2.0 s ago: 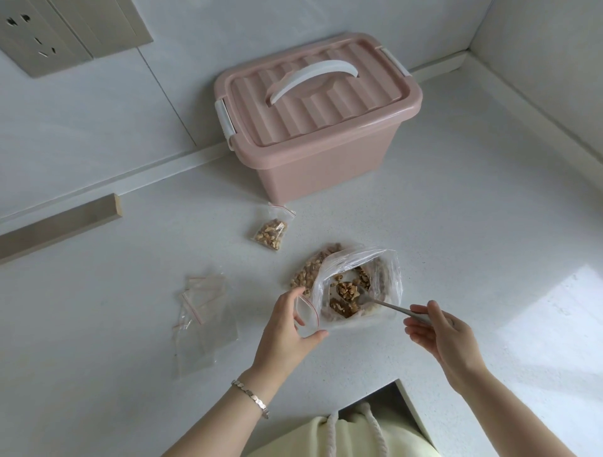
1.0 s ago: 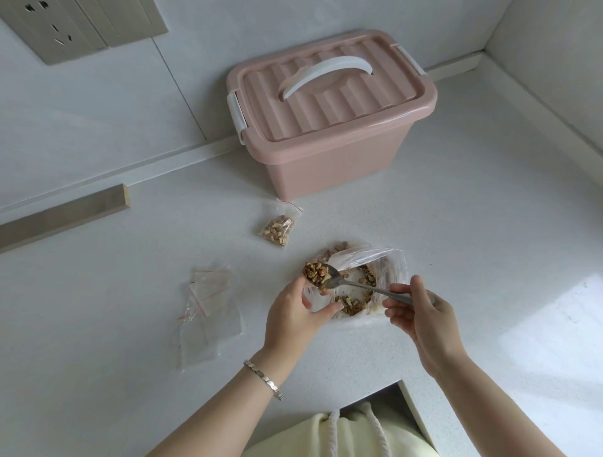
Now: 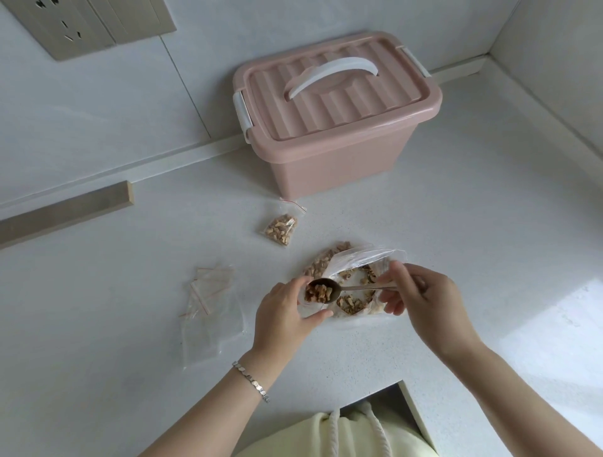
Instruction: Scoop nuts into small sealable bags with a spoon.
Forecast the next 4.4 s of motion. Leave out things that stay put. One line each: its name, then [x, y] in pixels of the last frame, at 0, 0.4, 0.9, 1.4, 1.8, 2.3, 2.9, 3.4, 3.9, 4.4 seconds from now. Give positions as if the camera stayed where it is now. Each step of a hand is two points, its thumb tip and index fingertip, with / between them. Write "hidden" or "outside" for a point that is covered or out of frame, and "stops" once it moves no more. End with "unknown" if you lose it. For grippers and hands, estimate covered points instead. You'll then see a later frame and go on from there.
metal spoon: [358, 288] [321, 306] [322, 301] [317, 296] [387, 285] [382, 305] [395, 308] [374, 292] [328, 305] [399, 291]
small clear zip bag: [312, 301] [307, 315] [306, 310] [291, 307] [294, 307] [301, 308] stops
left hand: [333, 317]/[310, 283] [323, 322]/[306, 283] [321, 314]/[303, 288] [310, 310]/[295, 289] [312, 310]/[297, 286] [319, 320]/[298, 277] [320, 322]/[298, 279] [327, 320]/[306, 279] [331, 322]/[311, 286] [324, 326]/[306, 286]
right hand: [391, 263]/[374, 283] [334, 291]/[342, 313] [331, 283]/[341, 304] [330, 287]/[333, 301] [427, 272]/[409, 283] [407, 290]/[395, 304] [440, 300]/[417, 313] [419, 259]/[399, 285] [337, 291]/[357, 317] [434, 290]/[417, 295]

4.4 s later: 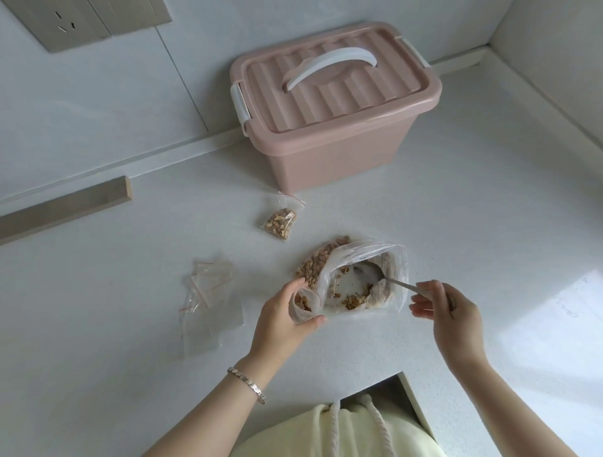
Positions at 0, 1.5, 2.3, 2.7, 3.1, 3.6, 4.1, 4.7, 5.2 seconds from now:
metal spoon: [399, 283] [361, 283] [404, 273] [369, 308] [381, 308] [385, 293] [365, 288] [384, 296] [391, 305]
right hand: [433, 281]/[416, 287] [402, 249]/[384, 275] [443, 271]/[424, 278] [403, 299]/[385, 311] [427, 301]/[404, 313] [434, 271]/[409, 290] [394, 277]/[378, 293] [403, 280]/[395, 295] [441, 294]/[420, 307]

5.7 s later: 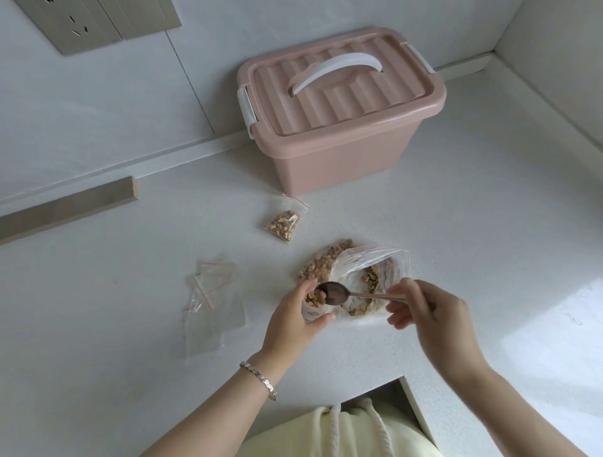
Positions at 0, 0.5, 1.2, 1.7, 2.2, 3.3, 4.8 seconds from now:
metal spoon: [367, 296] [396, 291] [398, 297] [395, 294] [397, 287] [396, 291] [405, 291]
small clear zip bag: [315, 304] [286, 287] [279, 230] [279, 236] stops
small clear zip bag: [215, 292] [215, 292] [215, 292] [217, 281] [235, 261] [355, 253] [362, 291]
left hand: [332, 314]/[317, 277] [298, 281]/[284, 270] [289, 224]/[259, 205] [230, 296]/[203, 283] [225, 271]/[228, 286] [347, 273]/[358, 273] [373, 329]/[355, 243]
right hand: [399, 280]/[383, 295] [447, 288]/[417, 291] [424, 290]/[413, 303] [431, 274]/[408, 300] [418, 259]/[401, 286] [338, 295]/[340, 267] [358, 292]/[360, 302]

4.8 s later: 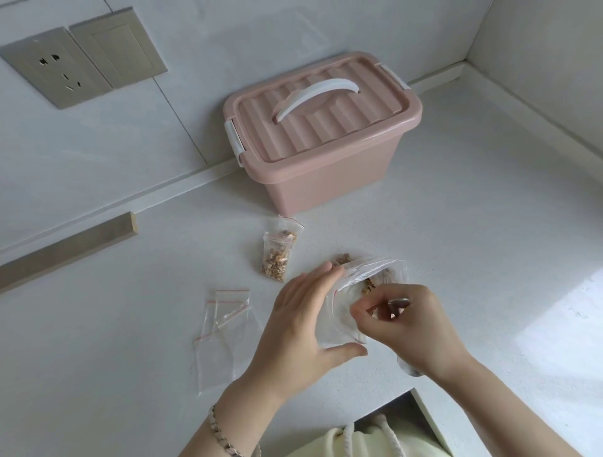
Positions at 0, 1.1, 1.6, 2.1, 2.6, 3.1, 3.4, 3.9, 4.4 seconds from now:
metal spoon: [399, 304] [409, 289] [384, 295] [378, 309] [380, 334] [404, 319] [415, 317] [372, 320] [394, 309]
small clear zip bag: [343, 318] [309, 318] [310, 330] [329, 340] [334, 333] [317, 327] [329, 330] [334, 337] [331, 343]
left hand: [372, 346]/[346, 262] [331, 329]/[302, 295] [330, 342]/[306, 301] [349, 351]/[334, 319] [353, 337]/[341, 317] [338, 342]/[318, 300] [348, 346]/[328, 302] [354, 346]/[336, 305] [350, 356]/[335, 319]
right hand: [354, 310]/[356, 320] [440, 264]/[420, 290] [398, 302]/[388, 290] [404, 317]/[389, 311] [407, 330]/[391, 337] [444, 316]/[425, 324] [463, 293]/[439, 313] [385, 293]/[389, 329] [412, 307]/[402, 312]

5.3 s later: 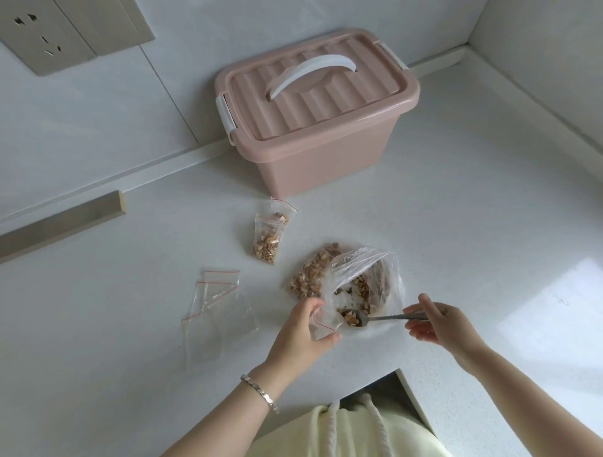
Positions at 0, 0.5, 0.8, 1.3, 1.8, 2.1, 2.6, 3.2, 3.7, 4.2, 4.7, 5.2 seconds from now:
metal spoon: [388, 318] [390, 304] [373, 313] [380, 312] [404, 309] [364, 301] [409, 304] [382, 284] [386, 291] [389, 278] [389, 293] [394, 300]
small clear zip bag: [324, 322] [302, 315] [313, 317] [308, 314] [319, 317] [322, 320] [315, 324] [337, 336] [309, 313] [318, 321] [311, 324] [322, 327]
left hand: [340, 332]/[326, 302] [317, 321]/[303, 292] [329, 328]/[316, 294] [325, 324]/[311, 290] [336, 329]/[319, 287] [338, 330]/[323, 291] [333, 332]/[323, 298] [352, 347]/[353, 315] [322, 318]/[316, 298] [333, 328]/[328, 304] [325, 329]/[318, 306] [336, 331]/[326, 305]
right hand: [417, 299]/[402, 315] [428, 296]/[406, 305] [387, 304]/[369, 312] [422, 307]/[398, 316] [451, 283]/[426, 304] [393, 270]/[380, 297] [448, 284]/[424, 301] [394, 291]/[388, 293] [406, 306]/[398, 304] [399, 296]/[397, 295] [417, 307]/[402, 302] [420, 312]/[405, 313]

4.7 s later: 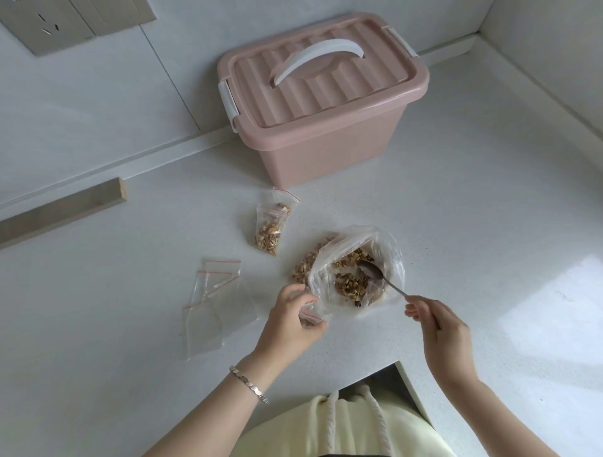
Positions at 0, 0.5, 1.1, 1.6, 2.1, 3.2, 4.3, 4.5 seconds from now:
metal spoon: [392, 285] [396, 293] [381, 316] [398, 297] [350, 300] [366, 313] [355, 296] [379, 288]
left hand: [326, 320]/[319, 298] [337, 323]/[327, 297] [332, 317]/[323, 292] [333, 319]/[322, 280] [335, 319]/[324, 281] [328, 317]/[317, 282] [333, 318]/[324, 282] [332, 318]/[322, 282]
right hand: [420, 300]/[404, 296] [422, 306]/[407, 306] [419, 313]/[395, 320] [448, 285]/[420, 300] [368, 285]/[364, 308] [394, 308]/[373, 314] [377, 274]/[365, 296] [414, 273]/[391, 290]

